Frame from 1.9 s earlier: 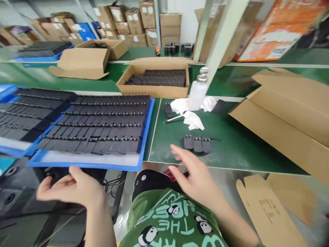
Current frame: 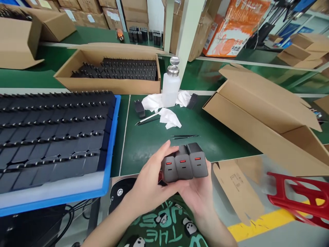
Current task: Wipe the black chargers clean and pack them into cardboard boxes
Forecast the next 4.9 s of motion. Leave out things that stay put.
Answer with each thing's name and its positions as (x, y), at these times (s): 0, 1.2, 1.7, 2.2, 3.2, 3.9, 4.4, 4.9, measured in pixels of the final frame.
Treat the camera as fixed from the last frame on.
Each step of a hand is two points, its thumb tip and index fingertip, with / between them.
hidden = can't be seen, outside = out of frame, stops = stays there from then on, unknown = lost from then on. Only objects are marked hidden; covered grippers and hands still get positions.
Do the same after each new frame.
bunch of three black chargers: (184, 165) (224, 102) hidden hidden (221, 99) stops
row of six black chargers: hidden hidden hidden hidden (43, 191) (160, 157) (164, 158) (163, 158)
white wiping cloth: (170, 118) (170, 118) (170, 118) (170, 118) (170, 118) (170, 118) (168, 117) (178, 121)
open cardboard box: (265, 117) (289, 121) (233, 111) stops
left hand: (185, 178)/(171, 138) (221, 133)/(222, 135) unknown
right hand: (200, 154)/(177, 154) (224, 101)/(229, 92) unknown

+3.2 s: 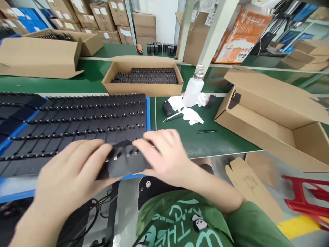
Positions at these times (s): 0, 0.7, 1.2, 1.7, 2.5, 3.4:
row of six black chargers: (125, 159) (188, 147) (191, 148) (190, 147) (190, 148) (191, 142)
white wiping cloth: (192, 116) (192, 116) (188, 115) (200, 117) (229, 121) (198, 75)
left hand: (121, 167)/(116, 144) (180, 156)/(171, 132) (177, 153)/(174, 133) (175, 154)/(168, 135) (172, 154)/(169, 135) (172, 152)/(167, 134)
right hand: (130, 172)/(137, 141) (211, 133)/(205, 128) (192, 115)/(188, 112) unknown

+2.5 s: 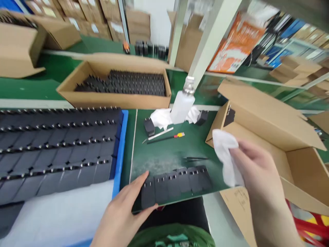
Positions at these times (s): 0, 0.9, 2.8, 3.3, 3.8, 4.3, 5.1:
row of six black chargers: (176, 185) (178, 180) (185, 190) (177, 183) (176, 184) (177, 182) (179, 181)
white wiping cloth: (227, 156) (191, 90) (264, 184) (197, 184) (202, 202) (181, 213) (178, 188)
left hand: (150, 198)/(148, 171) (150, 198)/(146, 170) (185, 179)/(177, 127) (150, 205)/(148, 161) (150, 202)/(146, 161) (148, 200)/(146, 160) (156, 201)/(158, 160)
right hand: (227, 143)/(221, 138) (187, 95)/(194, 85) (266, 191)/(267, 179) (198, 203)/(191, 182) (199, 214)/(193, 192) (181, 225)/(168, 203) (169, 210)/(161, 187)

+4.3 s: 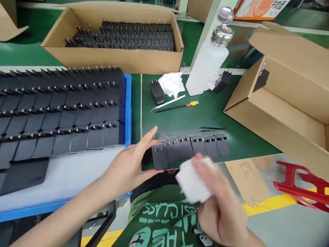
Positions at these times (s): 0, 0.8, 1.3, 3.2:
white wiping cloth: (195, 178) (190, 156) (217, 213) (235, 143)
left hand: (159, 166)/(155, 127) (168, 167)/(168, 128) (169, 163)/(166, 121) (214, 181)/(228, 171)
right hand: (196, 188)/(182, 168) (182, 175)/(172, 153) (229, 183)/(206, 175) (248, 142)/(234, 133)

